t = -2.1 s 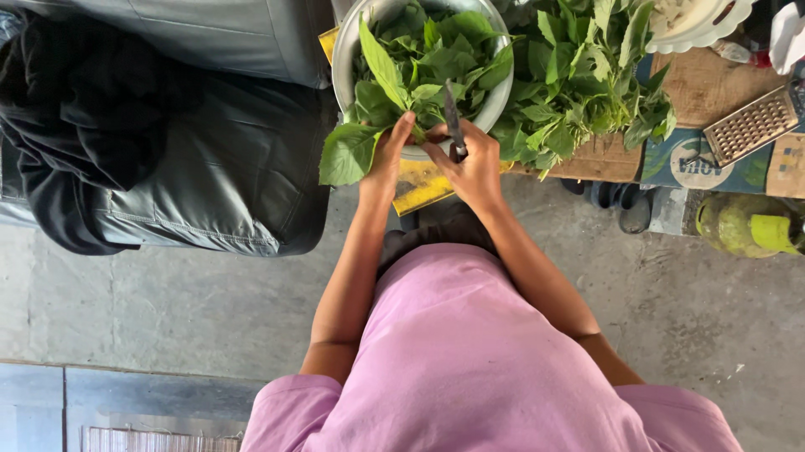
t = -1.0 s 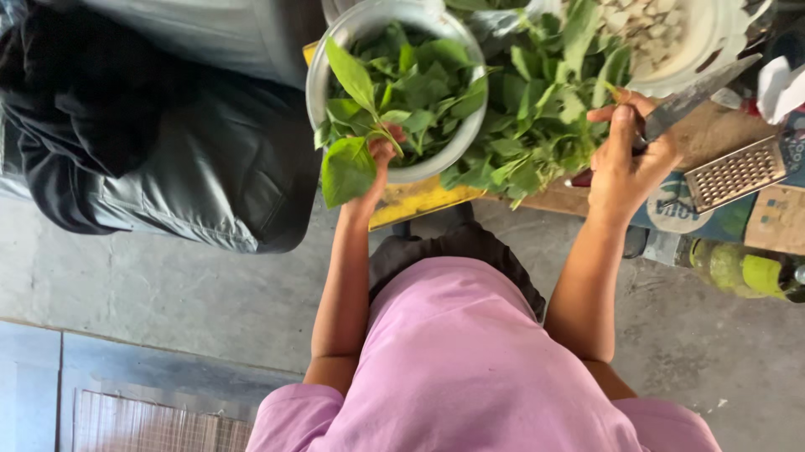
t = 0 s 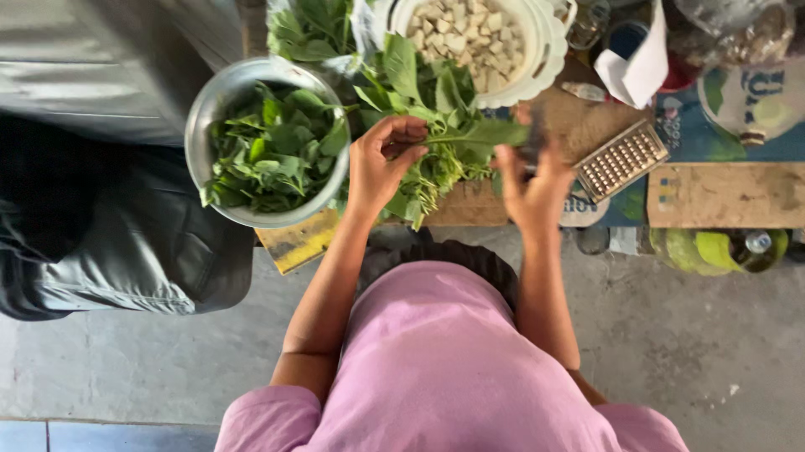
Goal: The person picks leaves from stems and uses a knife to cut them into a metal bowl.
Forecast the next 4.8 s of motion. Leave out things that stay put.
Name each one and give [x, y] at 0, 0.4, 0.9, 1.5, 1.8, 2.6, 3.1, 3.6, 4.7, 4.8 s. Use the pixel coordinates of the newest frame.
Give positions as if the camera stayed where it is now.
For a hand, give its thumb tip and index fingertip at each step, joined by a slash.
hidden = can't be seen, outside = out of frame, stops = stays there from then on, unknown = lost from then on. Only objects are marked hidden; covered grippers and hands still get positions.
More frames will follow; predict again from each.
knife with dark red handle: [535, 141] [528, 129] [527, 126] [475, 128] [475, 123] [489, 124] [505, 126] [639, 124] [276, 164] [263, 142]
green sprig with two large leaves: [459, 132] [485, 121] [485, 110] [481, 105] [475, 106] [460, 116] [473, 164] [572, 89] [271, 176] [262, 171]
left hand: [424, 147]/[422, 123] [457, 146]/[454, 119] [450, 138]/[448, 129] [459, 138]/[452, 132] [464, 147]/[456, 141] [443, 138]/[434, 139] [466, 157]/[467, 141] [419, 146]/[418, 138] [280, 178]/[277, 172] [266, 174]/[262, 168]
right hand: [503, 143]/[524, 113] [496, 139]/[501, 128] [503, 130]/[511, 107] [479, 152]/[481, 116] [476, 148]/[483, 123] [474, 140]/[472, 126] [479, 150]/[479, 150] [619, 115]/[627, 103] [258, 167]/[259, 162] [251, 162]/[247, 146]

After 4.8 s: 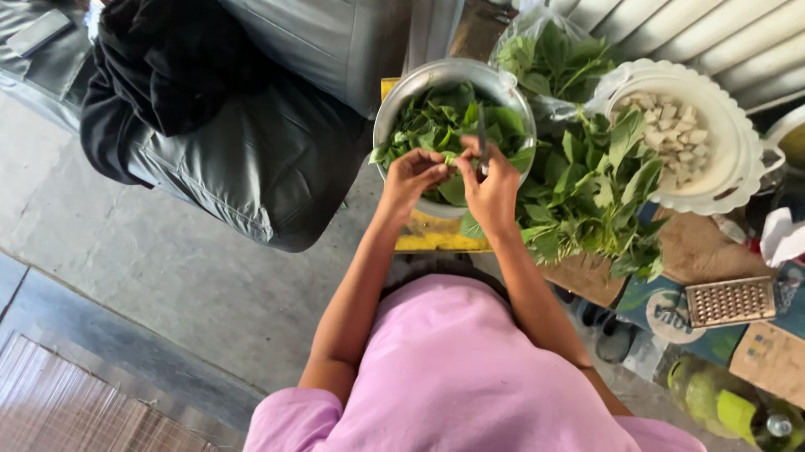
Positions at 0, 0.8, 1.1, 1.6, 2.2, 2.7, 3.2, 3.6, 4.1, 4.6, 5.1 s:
knife with dark red handle: [483, 148] [525, 155] [641, 197] [487, 176] [452, 153] [462, 157] [456, 161] [462, 159] [539, 210] [545, 225] [641, 224]
green sprig with two large leaves: [450, 166] [419, 128] [417, 136] [430, 148] [440, 156] [443, 161] [442, 171] hidden hidden hidden hidden
left hand: [442, 167]/[440, 160] [407, 132]/[413, 109] [421, 138]/[425, 125] [435, 152]/[432, 140] [437, 161]/[432, 152] [441, 165]/[441, 155] [440, 167]/[447, 170] [446, 165]/[452, 166] [446, 127]/[446, 118] [477, 167]/[489, 153] [526, 199]/[536, 191]
right hand: [461, 157]/[468, 144] [497, 165]/[517, 149] [618, 180]/[621, 182] [470, 181]/[485, 156] [444, 174]/[457, 158] [446, 175]/[459, 170] [445, 181]/[455, 173] [454, 184]/[466, 177] [524, 211]/[527, 215] [529, 232]/[526, 233] [615, 233]/[634, 228]

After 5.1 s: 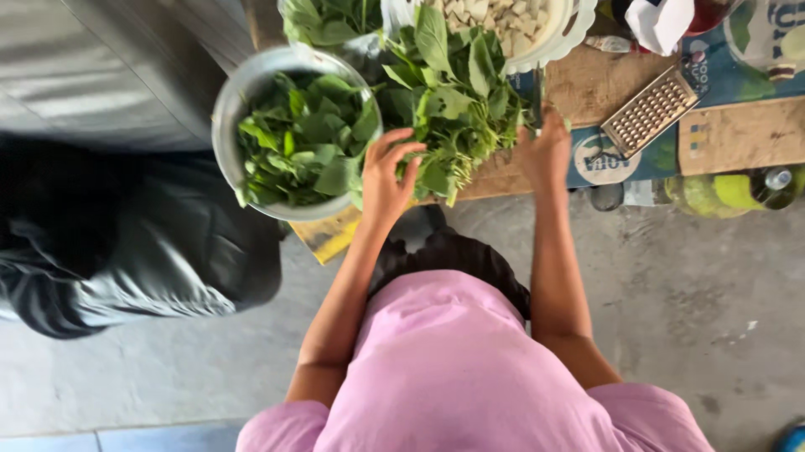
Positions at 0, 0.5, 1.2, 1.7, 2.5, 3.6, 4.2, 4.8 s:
knife with dark red handle: [538, 107] [519, 88] [489, 90] [523, 93] [577, 105] [603, 110] [607, 109] [548, 111]
small green leafy sprig: hidden hidden [366, 129] [335, 136] stops
long branching leafy stem: hidden hidden hidden [475, 91] [478, 90] [519, 87] [555, 103] [554, 115]
left hand: [416, 160]/[418, 147] [422, 162]/[420, 145] [352, 155]/[349, 143] [424, 143]/[418, 125] [520, 114]/[518, 108] [499, 116]/[490, 114] [517, 122]/[509, 99] [514, 130]/[506, 125]
right hand: [523, 129]/[535, 114] [502, 118]/[523, 88] [479, 116]/[481, 99] [520, 105]/[521, 99] [552, 116]/[546, 114] [574, 108]/[581, 85] [579, 108]/[587, 93] [547, 129]/[549, 101]

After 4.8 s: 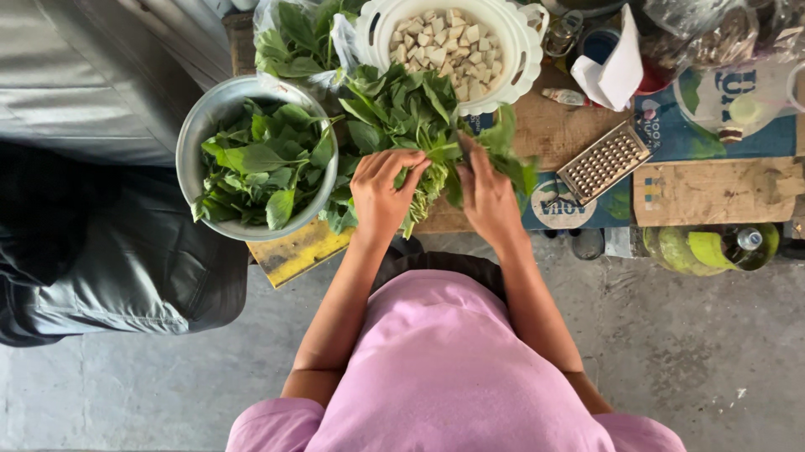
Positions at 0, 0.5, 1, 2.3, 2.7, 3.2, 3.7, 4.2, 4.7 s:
knife with dark red handle: [462, 146] [424, 155] [370, 162] [231, 156] [285, 127] [357, 124] [350, 113] [287, 107] [280, 127]
long branching leafy stem: [478, 148] [459, 158] [405, 167] [263, 150] [276, 165] [297, 161] [288, 132] [262, 143] [266, 149]
left hand: [426, 161]/[417, 157] [404, 172]/[395, 174] [356, 187]/[346, 179] [236, 181]/[233, 180] [237, 176]/[232, 179] [230, 179]/[225, 183] [166, 175]/[153, 171] [201, 160]/[206, 152] [221, 170]/[206, 158]
right hand: [463, 162]/[460, 136] [427, 179]/[429, 157] [373, 185]/[373, 167] [221, 178]/[221, 163] [261, 140]/[265, 144] [331, 121]/[329, 129] [326, 118]/[321, 113] [271, 139]/[263, 131] [271, 144]/[273, 112]

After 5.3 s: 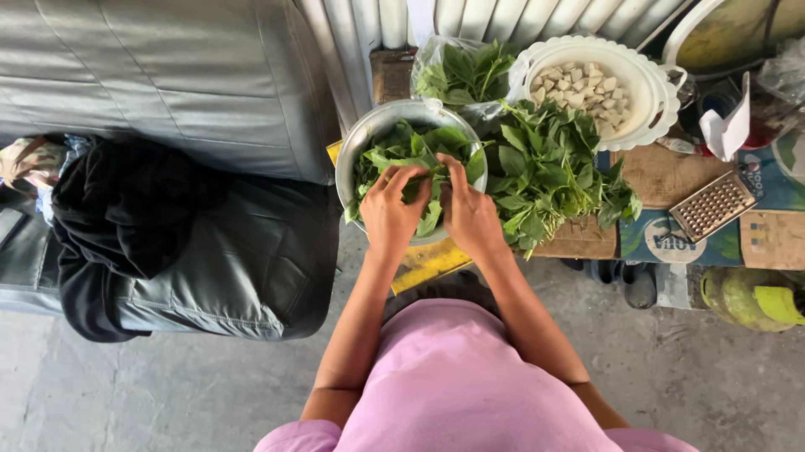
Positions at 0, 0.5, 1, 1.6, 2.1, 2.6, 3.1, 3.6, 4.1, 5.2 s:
knife with dark red handle: [444, 178] [447, 178] [445, 175] [441, 163] [422, 174] [414, 167] [425, 171] [442, 162] [422, 178] [496, 171]
long branching leafy stem: [430, 173] [433, 176] [418, 176] [411, 179] [405, 183] [407, 187] [415, 187] [408, 176] [400, 190] [447, 177]
left hand: [426, 180]/[421, 172] [425, 183]/[423, 174] [403, 180]/[399, 159] [403, 177]/[396, 178] [393, 171]/[395, 179] [402, 171]/[406, 177] [411, 177]/[411, 182] [396, 168]/[394, 169] [382, 161]/[381, 149] [419, 208]/[420, 183]
right hand: [447, 192]/[446, 154] [443, 186]/[449, 164] [436, 183]/[448, 156] [435, 187]/[438, 176] [425, 192]/[424, 169] [423, 194]/[426, 165] [427, 186]/[435, 164] [435, 178]/[452, 155] [413, 198]/[415, 194] [472, 176]/[475, 175]

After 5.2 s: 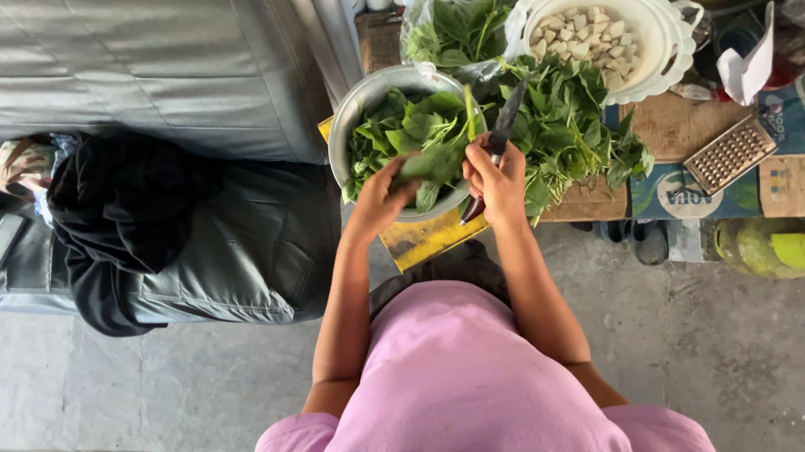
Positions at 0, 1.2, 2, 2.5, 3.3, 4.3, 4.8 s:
knife with dark red handle: [498, 141] [657, 143] [680, 150] [690, 150] outside outside outside
short stalk with drooping leaves: hidden [678, 152] [678, 152] [698, 144] outside outside outside
left hand: [418, 186]/[418, 159] [480, 66]/[463, 69] [569, 171]/[579, 162] [575, 165]/[583, 154] outside [759, 153]/[755, 154] [769, 165]/[763, 164]
right hand: [472, 148]/[476, 147] [629, 151]/[631, 132] [665, 156]/[667, 144] [660, 152]/[668, 145] [746, 176]/[763, 158] outside outside

